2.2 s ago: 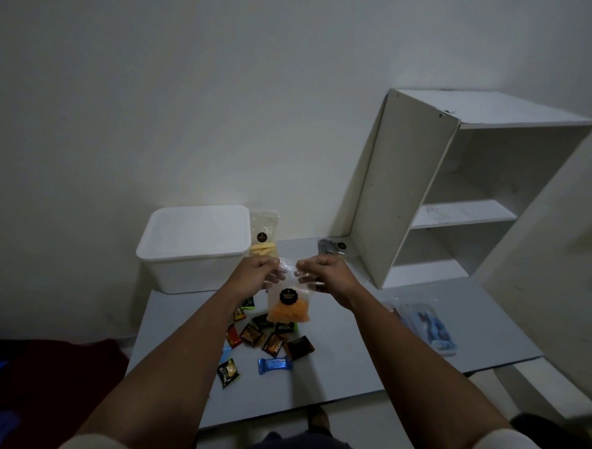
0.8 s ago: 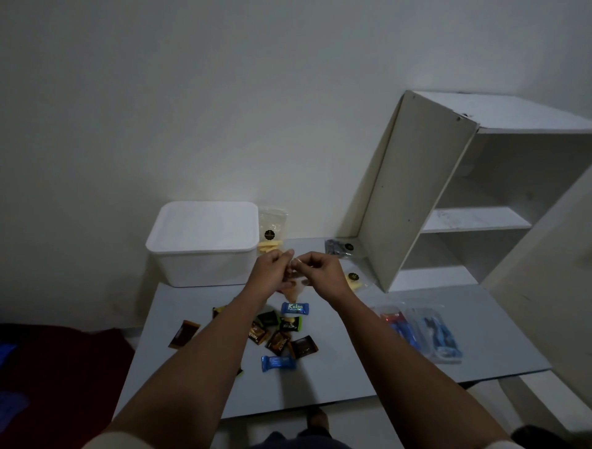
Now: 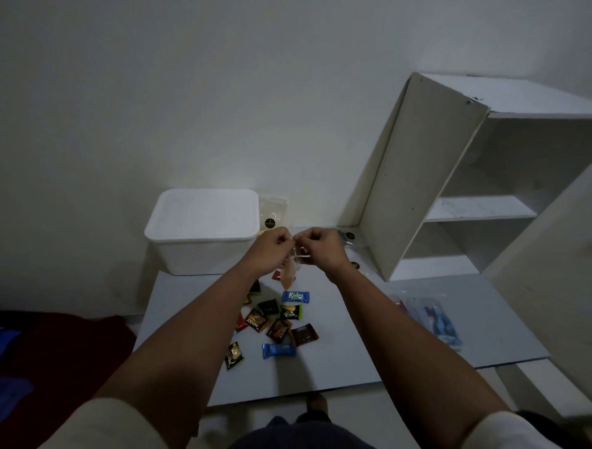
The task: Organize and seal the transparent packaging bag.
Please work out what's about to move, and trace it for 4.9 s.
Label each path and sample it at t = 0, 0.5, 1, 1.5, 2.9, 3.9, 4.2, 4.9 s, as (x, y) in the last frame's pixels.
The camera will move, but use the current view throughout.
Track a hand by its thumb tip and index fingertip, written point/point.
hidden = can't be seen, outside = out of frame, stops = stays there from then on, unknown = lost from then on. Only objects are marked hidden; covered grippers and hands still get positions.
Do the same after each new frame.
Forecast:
clear bag of orange snacks: (290, 268) (287, 266) (290, 265) (308, 234) (295, 229) stops
clear bag of dark snacks: (349, 237) (349, 237) (349, 237) (349, 237) (349, 237) (324, 245) (313, 271) (330, 295)
left hand: (289, 240)/(291, 247) (286, 239)/(286, 247) (288, 250)/(291, 246) (301, 223)/(305, 224) (335, 237)/(329, 234) (328, 217)/(325, 230) (312, 240)/(317, 250) (333, 274)/(325, 289)
right hand: (299, 240)/(296, 243) (295, 246)/(292, 244) (309, 246)/(308, 247) (317, 235)/(316, 231) (359, 234)/(359, 243) (329, 237)/(330, 241) (320, 252)/(318, 256) (350, 281)/(352, 278)

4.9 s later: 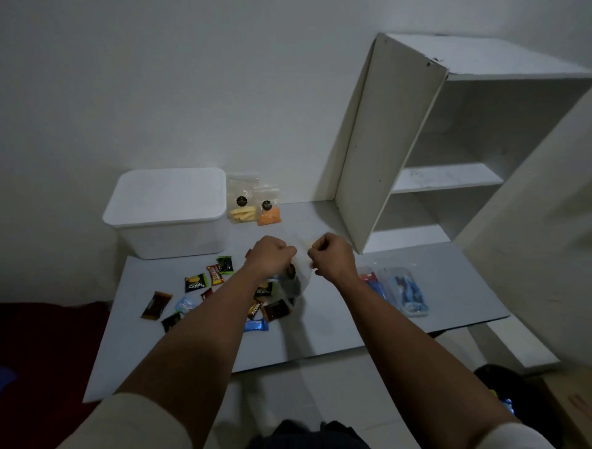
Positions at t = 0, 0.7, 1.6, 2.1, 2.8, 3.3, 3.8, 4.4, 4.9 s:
clear bag of dark snacks: (293, 270) (339, 268) (353, 275) (357, 271) (356, 263) (364, 258) (363, 258) (344, 260) (324, 265)
left hand: (292, 250)/(285, 265) (322, 248)/(325, 247) (345, 242)/(348, 250) (350, 238)/(355, 243) (347, 231)/(348, 232) (351, 229)/(354, 235) (344, 230)/(351, 238) (335, 228)/(339, 239) (309, 224)/(300, 239)
right hand: (312, 255)/(314, 253) (344, 253)/(349, 254) (360, 246)/(361, 248) (363, 239)/(362, 243) (372, 230)/(370, 233) (371, 229)/(368, 232) (367, 233)/(366, 238) (349, 237)/(352, 242) (325, 239)/(327, 247)

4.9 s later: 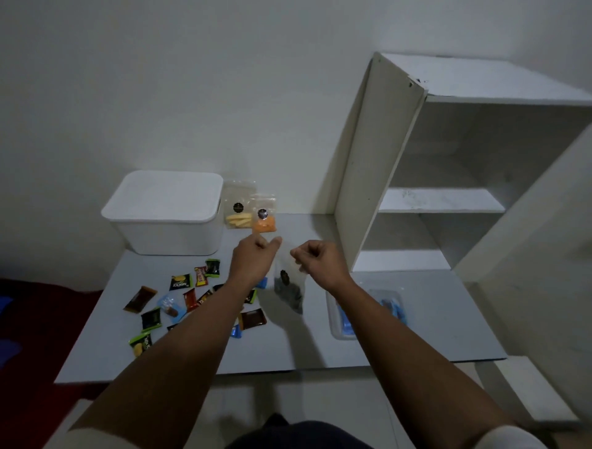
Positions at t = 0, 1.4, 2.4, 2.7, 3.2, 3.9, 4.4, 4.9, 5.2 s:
clear bag of dark snacks: (290, 278) (264, 273) (295, 214) (285, 208) stops
clear bag of yellow sticks: (311, 258) (311, 258) (311, 258) (311, 258) (311, 258) (306, 256) (279, 260) (268, 254) (272, 249)
left hand: (278, 235)/(269, 250) (262, 257)/(262, 267) (284, 215)/(278, 223) (278, 209)/(277, 210) (292, 225)/(288, 232) (298, 249)/(289, 249) (284, 229)/(281, 245) (259, 242)/(263, 248) (259, 245)/(253, 255)
right hand: (293, 252)/(295, 260) (271, 268)/(269, 265) (303, 212)/(299, 210) (294, 210)/(292, 209) (314, 223)/(321, 219) (321, 251)/(323, 253) (288, 238)/(283, 245) (269, 242)/(275, 230) (285, 231)/(285, 238)

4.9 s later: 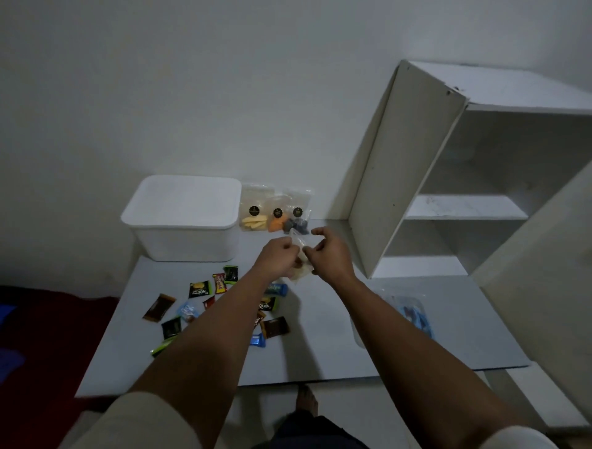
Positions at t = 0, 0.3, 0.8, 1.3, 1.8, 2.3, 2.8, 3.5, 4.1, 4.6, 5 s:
clear bag of yellow sticks: (301, 262) (307, 258) (300, 262) (294, 274) (295, 283) (295, 278) (293, 276) (302, 278) (297, 274) (301, 274) (301, 277)
left hand: (294, 250)/(296, 257) (296, 254)/(290, 264) (291, 235)/(293, 233) (288, 233)/(292, 243) (297, 242)/(304, 250) (300, 241)/(304, 245) (301, 242)/(300, 246) (296, 242)/(305, 249) (292, 238)/(297, 248) (295, 240)/(301, 244) (290, 240)/(300, 249)
right hand: (303, 250)/(308, 238) (320, 240)/(320, 247) (307, 242)/(308, 252) (312, 244)/(311, 252) (308, 252)/(313, 256) (314, 251)/(316, 254) (317, 249)/(317, 251) (312, 248)/(314, 252) (316, 246)/(321, 251) (326, 245)/(325, 250) (307, 249)/(311, 253)

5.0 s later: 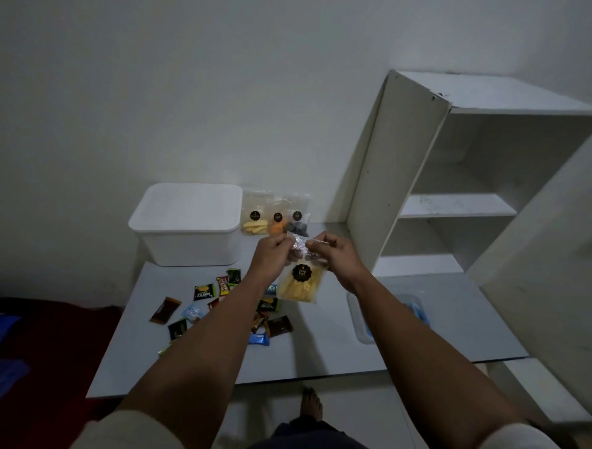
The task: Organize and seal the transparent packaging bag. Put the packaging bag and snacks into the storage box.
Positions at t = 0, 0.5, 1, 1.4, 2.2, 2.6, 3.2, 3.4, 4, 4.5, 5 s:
clear bag of yellow sticks: (302, 272) (302, 266) (300, 267) (302, 262) (312, 249) (326, 224) (318, 220) stops
white storage box lid: (188, 206) (188, 206) (188, 206) (188, 206) (188, 206) (188, 206) (188, 206) (188, 206) (188, 206) (194, 209) (193, 196)
left hand: (291, 238)/(300, 246) (299, 236)/(291, 247) (297, 241)/(300, 243) (301, 241)/(302, 247) (305, 229)/(306, 233) (319, 209)/(321, 220) (314, 219)/(311, 225) (312, 218)/(311, 219) (258, 190)/(259, 190) (158, 209)/(138, 206) (138, 190)/(129, 188)
right hand: (306, 245)/(311, 249) (314, 241)/(311, 245) (304, 243)/(299, 245) (311, 247)/(307, 251) (311, 229)/(310, 232) (332, 227)/(329, 223) (323, 217)/(319, 213) (322, 215)/(326, 214) (290, 207)/(286, 206) (229, 209)/(236, 213) (240, 200)/(247, 194)

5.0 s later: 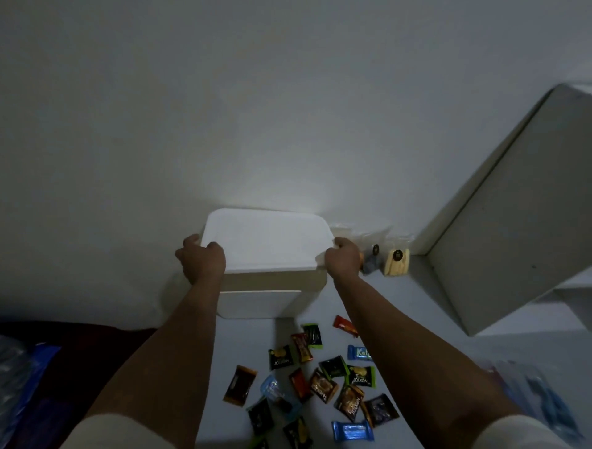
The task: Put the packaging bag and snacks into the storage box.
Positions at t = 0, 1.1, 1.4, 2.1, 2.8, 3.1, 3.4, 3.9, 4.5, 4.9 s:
clear bag of orange snacks: (362, 252) (362, 252) (362, 252) (362, 252) (357, 248) (359, 251) (374, 252) (356, 218) (278, 240) (268, 252)
clear bag of pale yellow snacks: (340, 231) (340, 231) (340, 231) (340, 231) (336, 242) (341, 244) (364, 240) (333, 212) (245, 243) (240, 250)
white storage box lid: (268, 241) (403, 309) stops
left hand: (211, 245)/(197, 239) (366, 315)/(356, 306) (371, 319)/(356, 302) (353, 272)/(327, 257) (335, 249)/(309, 242) (327, 248)/(321, 254) (347, 240)/(346, 244) (313, 210)/(314, 215) (226, 245)/(229, 248) (230, 257)/(225, 256)
right hand: (335, 254)/(338, 241) (469, 331)/(456, 326) (449, 324)/(451, 316) (382, 271)/(377, 264) (352, 248)/(365, 246) (367, 249)/(369, 253) (383, 252)/(387, 257) (365, 214)/(368, 207) (291, 237)/(291, 231) (281, 253)/(278, 251)

